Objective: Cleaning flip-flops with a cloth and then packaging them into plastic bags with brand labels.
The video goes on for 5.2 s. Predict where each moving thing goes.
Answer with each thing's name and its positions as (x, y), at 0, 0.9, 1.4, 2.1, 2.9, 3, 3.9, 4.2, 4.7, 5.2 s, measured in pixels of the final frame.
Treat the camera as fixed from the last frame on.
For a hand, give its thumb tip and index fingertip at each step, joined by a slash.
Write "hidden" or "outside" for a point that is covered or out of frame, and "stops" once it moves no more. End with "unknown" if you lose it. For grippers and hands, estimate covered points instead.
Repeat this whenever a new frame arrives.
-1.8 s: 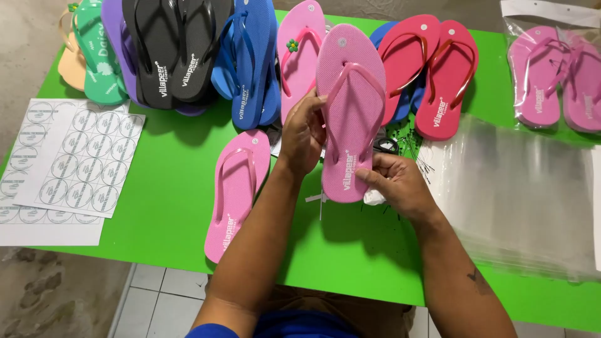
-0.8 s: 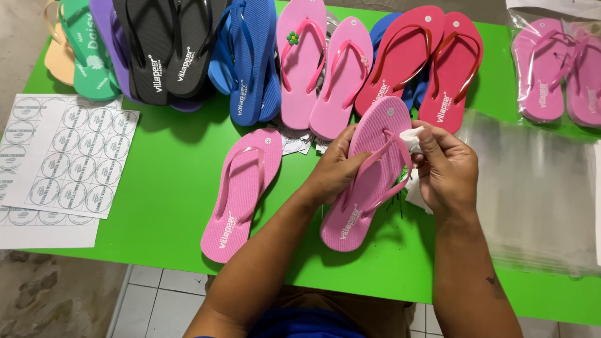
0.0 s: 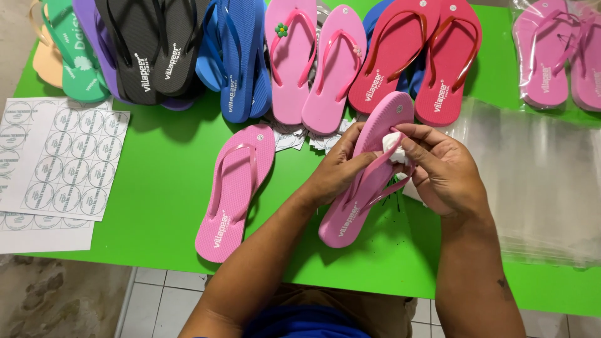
pink flip-flop: (367, 170) (372, 170) (369, 168) (359, 157) (329, 133) (330, 134) (359, 151) (369, 159) (352, 144) (365, 149)
crumpled white cloth: (394, 147) (411, 145) (409, 145) (406, 161) (367, 155) (357, 162) (399, 136) (421, 127) (355, 173) (389, 146)
left hand: (378, 152)/(382, 128) (383, 152)/(388, 129) (381, 153)/(387, 130) (366, 132)/(371, 111) (314, 108)/(316, 95) (320, 108)/(318, 94) (344, 121)/(349, 107) (369, 128)/(375, 104) (349, 117)/(345, 91) (364, 125)/(362, 92)
right hand: (402, 139)/(397, 127) (407, 150)/(399, 135) (413, 138)/(405, 147) (424, 136)/(397, 159) (360, 160)/(374, 144) (351, 167)/(360, 155) (392, 135)/(402, 132) (416, 131)/(426, 126) (352, 171)/(355, 163) (382, 150)/(389, 139)

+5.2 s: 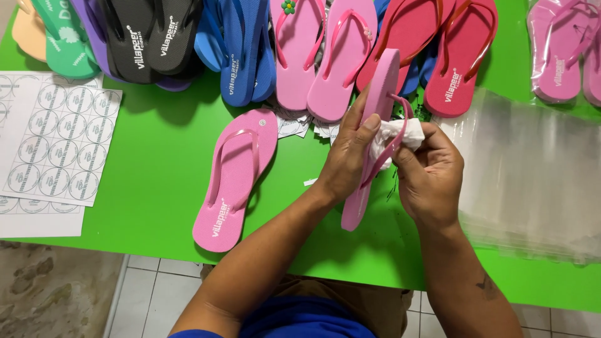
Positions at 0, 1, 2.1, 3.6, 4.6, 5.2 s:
pink flip-flop: (374, 139) (378, 156) (388, 169) (396, 165) (398, 158) (388, 150)
crumpled white cloth: (398, 137) (453, 112) (456, 123) (447, 117) (439, 126) (469, 126)
left hand: (376, 114)/(374, 78) (403, 154)/(397, 135) (409, 178)/(409, 158) (422, 175)/(417, 124) (428, 184)/(426, 139) (384, 160)/(392, 133)
right hand: (391, 141)/(399, 129) (472, 110)/(469, 101) (448, 112)/(465, 114) (438, 115)/(452, 106) (429, 122)/(440, 117) (466, 125)/(486, 118)

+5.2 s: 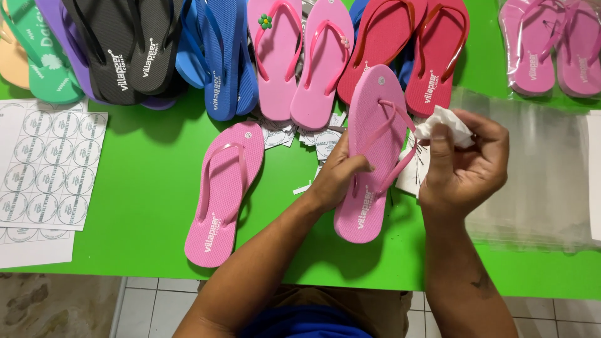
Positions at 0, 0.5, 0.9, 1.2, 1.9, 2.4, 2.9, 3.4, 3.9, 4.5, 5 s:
pink flip-flop: (372, 154) (369, 149) (356, 140) (357, 138) (358, 137) (334, 120) (345, 116) (331, 112) (326, 111) (339, 119) (347, 125)
crumpled white cloth: (444, 127) (381, 130) (364, 150) (374, 139) (356, 130) (349, 157) (370, 150) (363, 153) (344, 184) (359, 147) (386, 131)
left hand: (369, 164)/(374, 137) (375, 162)/(375, 115) (335, 123)/(351, 105) (338, 126)/(354, 113) (347, 131)/(361, 116) (309, 118)/(324, 105) (338, 124)/(347, 91) (308, 123)/(319, 102) (368, 143)/(329, 89) (345, 153)/(348, 135) (348, 161)/(357, 132)
right hand: (440, 126)/(459, 119) (385, 133)/(391, 126) (366, 150)/(366, 136) (374, 136)/(384, 130) (365, 144)/(363, 133) (353, 161)/(349, 151) (374, 151)/(368, 142) (365, 160)/(374, 124) (336, 186)/(333, 163) (357, 153)/(358, 136) (383, 137)/(396, 126)

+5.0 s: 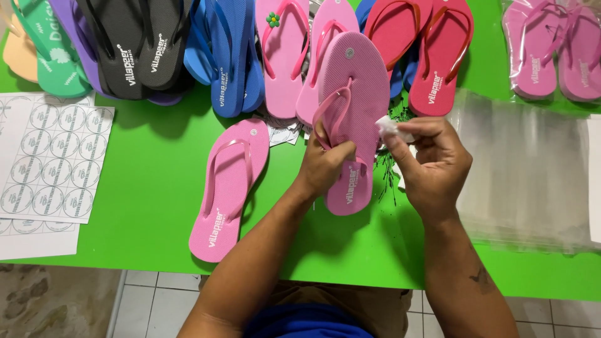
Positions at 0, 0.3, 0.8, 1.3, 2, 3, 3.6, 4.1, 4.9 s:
pink flip-flop: (353, 123) (358, 130) (369, 140) (362, 136) (371, 143) (364, 138) (306, 113) (309, 114) (325, 118)
crumpled white cloth: (392, 130) (361, 134) (425, 106) (393, 115) (434, 112) (401, 124) (349, 161) (372, 140) hidden
left hand: (353, 158)/(363, 130) (357, 159)/(368, 126) (364, 171)/(374, 145) (362, 166)/(374, 138) (364, 170)/(373, 150) (359, 167)/(367, 158) (275, 108)/(283, 82) (273, 109)/(282, 77) (316, 101)/(333, 95)
right hand: (388, 135)/(402, 124) (369, 144)/(367, 140) (420, 114)/(439, 112) (387, 126)/(406, 103) (434, 116)/(444, 107) (403, 123)/(409, 115) (346, 160)/(349, 151) (372, 138)/(370, 130) (388, 143)/(372, 141)

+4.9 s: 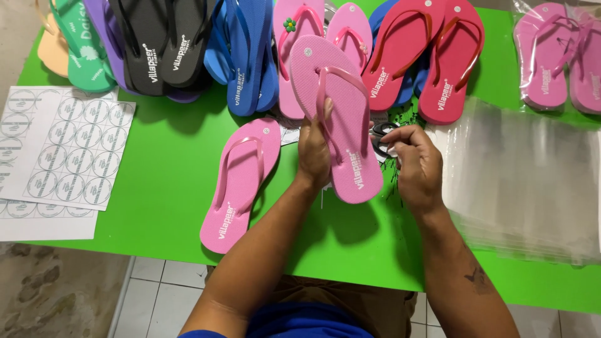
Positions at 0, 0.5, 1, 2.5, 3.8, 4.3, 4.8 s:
pink flip-flop: (338, 119) (340, 122) (345, 125) (331, 118) (371, 173) (368, 164) (354, 138)
crumpled white cloth: hidden hidden hidden hidden (442, 123) (430, 116) (399, 132)
left hand: (330, 102)/(346, 97) (288, 100)/(312, 113) (285, 100)/(317, 131) (330, 96)/(314, 78) (379, 160)/(384, 124) (376, 150)/(377, 114) (362, 121)/(345, 91)
right hand: (398, 146)/(382, 143) (357, 162)/(364, 176) (373, 149)/(371, 175) (362, 145)/(362, 159) (428, 116)/(443, 116) (424, 115)/(433, 108) (401, 127)/(405, 118)

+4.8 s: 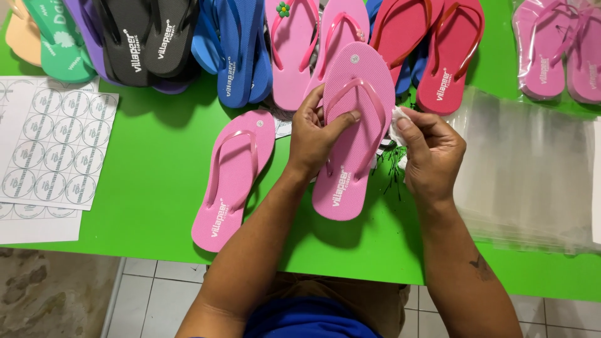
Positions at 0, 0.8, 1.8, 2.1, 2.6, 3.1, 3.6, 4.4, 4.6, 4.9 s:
pink flip-flop: (352, 131) (292, 101) (320, 108) (350, 124) (352, 144) (356, 146) (367, 161) (343, 169) (320, 181) (310, 184)
pink flip-flop: (233, 179) (233, 179) (233, 179) (233, 179) (233, 179) (233, 179) (233, 179) (249, 185) (257, 187) (254, 187)
crumpled white cloth: (398, 125) (360, 142) (411, 122) (373, 136) stops
left hand: (360, 113)/(342, 81) (289, 80)/(253, 66) (313, 88)/(286, 67) (355, 107)/(330, 85) (326, 87)/(331, 91) (342, 91)/(333, 86) (316, 95)/(333, 117) (231, 166)/(220, 172) (236, 169)/(227, 177) (239, 178)/(221, 166)
right hand: (400, 119)/(404, 109) (363, 149)/(367, 140) (423, 112)/(426, 111) (415, 110)/(416, 95) (381, 144)/(364, 134) (382, 124)/(368, 139) (391, 125)/(382, 147) (371, 129)/(359, 119) (350, 151)/(342, 126) (333, 165)/(337, 139)

